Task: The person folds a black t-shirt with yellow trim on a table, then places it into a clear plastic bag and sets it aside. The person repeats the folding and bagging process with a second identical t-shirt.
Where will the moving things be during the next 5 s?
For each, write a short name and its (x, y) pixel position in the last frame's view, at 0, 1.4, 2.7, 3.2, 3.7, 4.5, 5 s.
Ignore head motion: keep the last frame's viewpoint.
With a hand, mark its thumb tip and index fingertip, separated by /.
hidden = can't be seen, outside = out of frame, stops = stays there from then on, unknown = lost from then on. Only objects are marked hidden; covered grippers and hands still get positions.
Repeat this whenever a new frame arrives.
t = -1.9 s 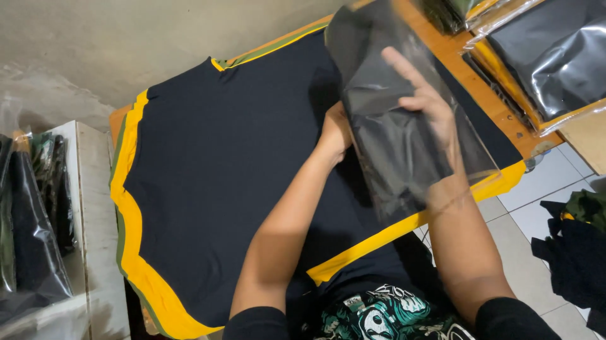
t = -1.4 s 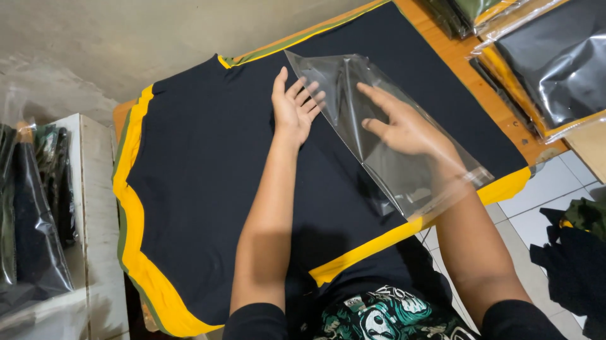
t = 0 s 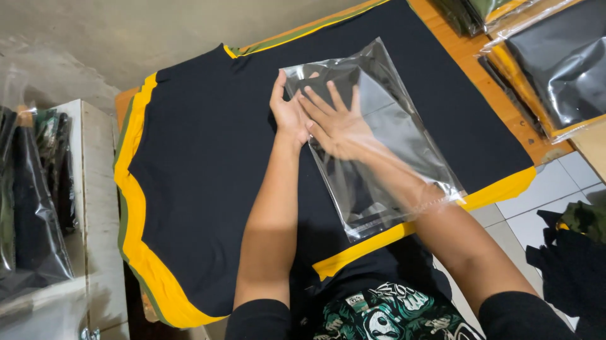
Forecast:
folded black t-shirt in clear plastic bag: (369, 137) (366, 140) (358, 137) (359, 140) (364, 154) (377, 158) (417, 161)
left hand: (282, 71)/(315, 72) (293, 74)/(319, 74) (299, 79)/(316, 80) (298, 86)/(314, 85) (262, 93)/(231, 75) (369, 122)/(344, 99) (372, 136)/(356, 129)
right hand: (308, 125)/(301, 99) (319, 115)/(350, 76) (328, 185)/(354, 133) (331, 194)/(357, 137) (367, 275)/(377, 224) (396, 271)/(385, 215) (479, 169)/(488, 167)

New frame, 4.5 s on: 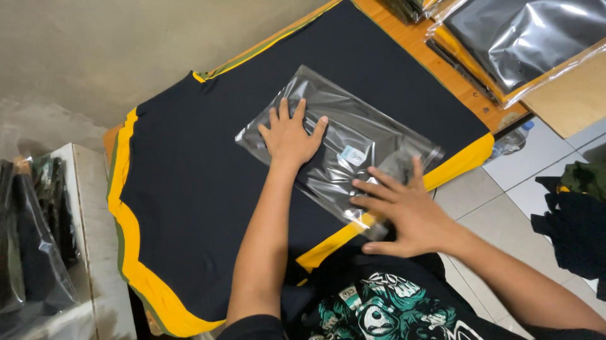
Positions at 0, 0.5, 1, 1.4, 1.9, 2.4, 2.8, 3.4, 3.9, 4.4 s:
folded black t-shirt in clear plastic bag: (336, 149) (377, 146) (370, 150) (372, 149) (377, 148) (384, 150) (387, 148) (491, 49) (566, 9) outside
left hand: (325, 118)/(303, 101) (331, 130)/(317, 126) (355, 138)/(340, 113) (354, 137)/(339, 110) (303, 140)/(283, 121) (330, 190)/(316, 182) (382, 232)/(335, 196) (443, 137)/(410, 118) (495, 71)/(473, 50) (500, 68)/(478, 39)
right hand: (364, 250)/(351, 201) (436, 144)/(446, 140) (361, 124)/(373, 91) (360, 124)/(371, 95) (455, 141)/(489, 121) (453, 152)/(449, 162) (446, 120)/(452, 130) (575, 10)/(591, 6) outside outside

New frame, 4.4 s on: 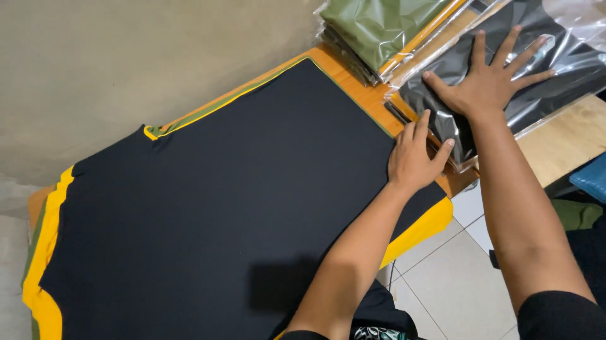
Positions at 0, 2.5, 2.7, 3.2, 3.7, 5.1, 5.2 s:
folded black t-shirt in clear plastic bag: (497, 76) (504, 81) (508, 84) (476, 87) (375, 182) stops
black t-shirt: (223, 212) (223, 212) (223, 212) (223, 212) (223, 212) (261, 193) (260, 195)
left hand: (450, 142)/(428, 111) (438, 131)/(412, 109) (455, 128)/(415, 112) (452, 139)/(406, 112) (418, 148)/(395, 104) outside outside
right hand: (425, 74)/(482, 28) outside/(594, 152) (530, 117)/(568, 104) (481, 128)/(552, 114) (432, 194)/(436, 200) (414, 215)/(404, 212) (415, 214)/(404, 212)

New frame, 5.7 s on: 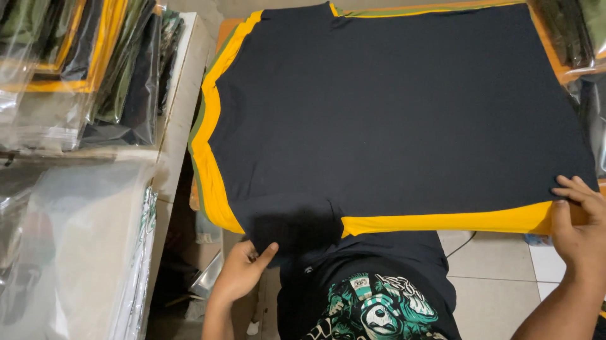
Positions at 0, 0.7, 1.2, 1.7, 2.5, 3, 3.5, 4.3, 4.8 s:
black t-shirt: (388, 115) (397, 91) (394, 79) stops
left hand: (274, 240)/(249, 260) (232, 147)/(228, 139) (241, 74)/(241, 62) (258, 75)/(242, 64) (215, 124)/(217, 121) (219, 132)/(223, 127) (229, 144)/(228, 131) (395, 125)/(378, 103) (386, 135)/(353, 110)
right hand: (564, 201)/(553, 192) (605, 144)/outside (574, 71)/(578, 74) (548, 82)/(571, 72) (588, 93)/(595, 82) (594, 95)/(599, 87) (580, 99)/(593, 88) (492, 109)/(501, 88) (495, 108)/(501, 87)

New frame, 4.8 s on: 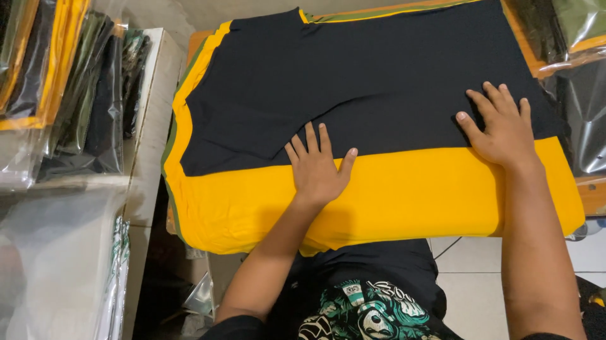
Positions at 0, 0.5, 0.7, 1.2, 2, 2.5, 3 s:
black t-shirt: (362, 87) (359, 85) (354, 86) (347, 85) (333, 82) (335, 87) (330, 89)
left hand: (354, 149)/(322, 124) (325, 130)/(311, 103) (294, 130)/(296, 109) (233, 107)/(228, 82) (216, 104)/(217, 97) (213, 105)/(215, 97) (195, 95)/(191, 91)
right hand: (461, 115)/(468, 92) (459, 115)/(467, 92) (457, 115)/(468, 92) (417, 112)/(423, 89) (251, 78)/(261, 77) (286, 67)/(298, 74) (278, 58)/(292, 53)

